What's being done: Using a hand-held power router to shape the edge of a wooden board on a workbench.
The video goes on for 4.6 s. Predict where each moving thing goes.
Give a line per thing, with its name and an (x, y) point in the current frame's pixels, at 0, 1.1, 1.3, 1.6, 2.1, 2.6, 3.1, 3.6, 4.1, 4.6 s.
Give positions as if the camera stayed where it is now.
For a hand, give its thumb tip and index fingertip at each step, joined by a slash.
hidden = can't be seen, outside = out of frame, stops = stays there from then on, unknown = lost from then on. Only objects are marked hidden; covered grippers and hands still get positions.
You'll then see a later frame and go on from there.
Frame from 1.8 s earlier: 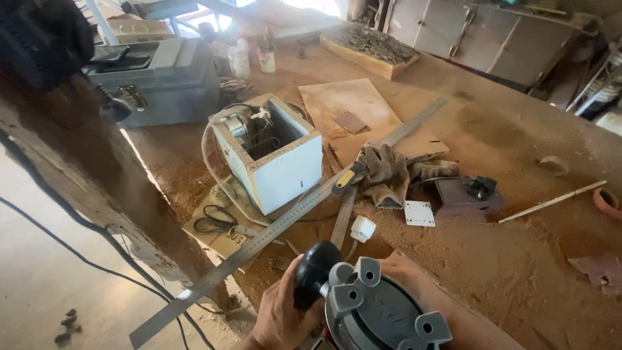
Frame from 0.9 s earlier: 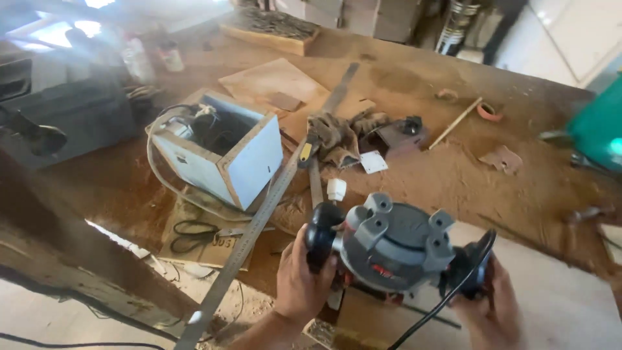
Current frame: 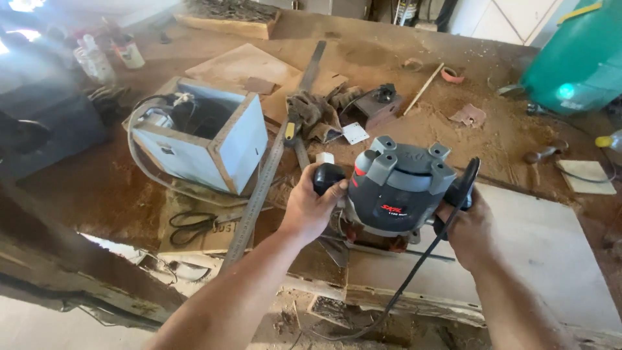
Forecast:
grey and black Skil power router: (397, 192) (402, 239) (402, 240) (399, 238) (401, 239) (395, 237) (398, 252) stops
left hand: (352, 181)/(332, 171) (345, 217)/(334, 219) (341, 216)/(331, 219) (341, 215)/(330, 219) (351, 219)/(340, 222) (357, 222)/(346, 226) (342, 229)/(329, 230) (348, 232)/(336, 229) stops
right hand: (424, 195)/(435, 200) (450, 249)/(445, 236) (453, 249)/(447, 238) (447, 248)/(443, 234) (437, 247)/(451, 241) (429, 241)/(447, 235) (444, 265)/(451, 245) (434, 255)/(447, 253) (431, 255)/(445, 255) (426, 252)/(446, 251)

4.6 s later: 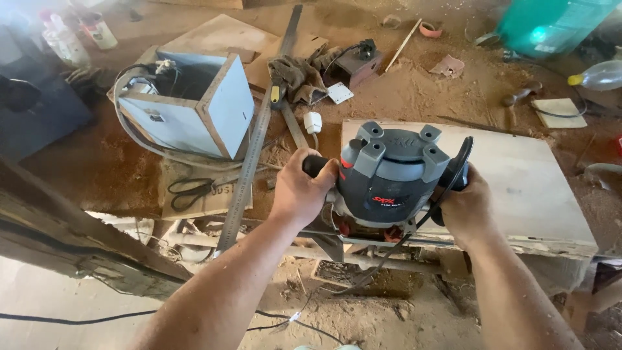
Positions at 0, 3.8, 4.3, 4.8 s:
grey and black Skil power router: (389, 181) hidden (456, 210) (379, 182)

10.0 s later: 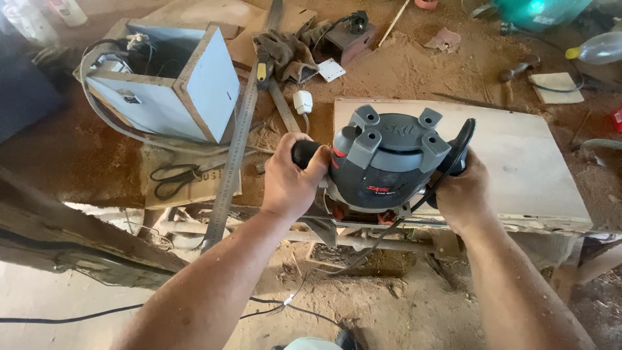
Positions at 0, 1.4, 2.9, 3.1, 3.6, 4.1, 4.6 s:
grey and black Skil power router: (385, 167) (384, 161) (380, 154) (380, 151) (380, 149) (379, 145) (379, 142)
left hand: (329, 152)/(313, 150) (332, 147)/(318, 145) (329, 137)/(317, 138) (330, 135)/(316, 137) (332, 134)/(318, 134) (330, 129)/(316, 131) (332, 126)/(318, 128)
right hand: (414, 163)/(429, 164) (413, 160)/(429, 161) (403, 145)/(422, 151) (405, 144)/(423, 150) (402, 140)/(419, 145) (404, 136)/(421, 143) (402, 131)/(419, 138)

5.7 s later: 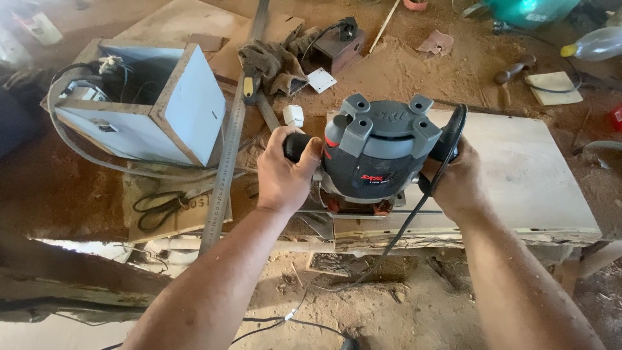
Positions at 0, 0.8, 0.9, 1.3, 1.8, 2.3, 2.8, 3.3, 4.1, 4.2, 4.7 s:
grey and black Skil power router: (375, 156) (374, 151) (373, 150) (372, 151) (371, 148) (371, 146) (370, 144) (370, 140) (368, 134) (368, 132) (369, 128)
left hand: (320, 142)/(306, 141) (321, 135)/(305, 138) (319, 135)/(304, 138) (320, 136)/(304, 137) (325, 135)/(308, 136) (320, 130)/(305, 130) (323, 127)/(307, 129) (327, 125)/(313, 130) (328, 117)/(312, 121) (327, 117)/(312, 119) (325, 113)/(312, 114)
right hand: (399, 147)/(417, 154) (396, 142)/(413, 150) (399, 143)/(416, 151) (402, 147)/(419, 151) (399, 146)/(412, 141) (403, 145)/(415, 140) (401, 141)/(411, 135) (400, 139)/(410, 134) (399, 133)/(407, 128) stops

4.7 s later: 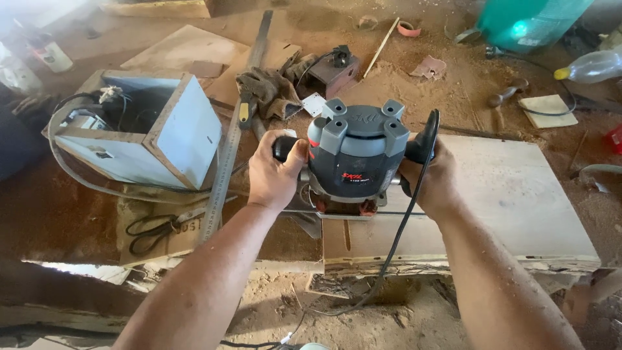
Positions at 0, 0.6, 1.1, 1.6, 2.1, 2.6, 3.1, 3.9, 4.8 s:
grey and black Skil power router: (356, 157) (354, 153) (354, 149) (354, 146) (353, 145) (352, 141) (358, 140) (354, 135) (353, 130)
left hand: (311, 142)/(300, 142) (308, 137)/(296, 139) (313, 134)/(300, 138) (313, 131)/(301, 134) (313, 128)/(302, 133) (309, 128)/(298, 129) (298, 123)/(291, 131) (299, 117)/(294, 126) (308, 117)/(297, 118)
right hand: (390, 159)/(397, 153) (386, 154)/(392, 147) (381, 151)/(389, 142) (387, 148)/(395, 142) (386, 147)/(393, 143) (391, 143)/(395, 140) (394, 143)/(399, 143) (387, 135)/(397, 141) (386, 132)/(394, 133)

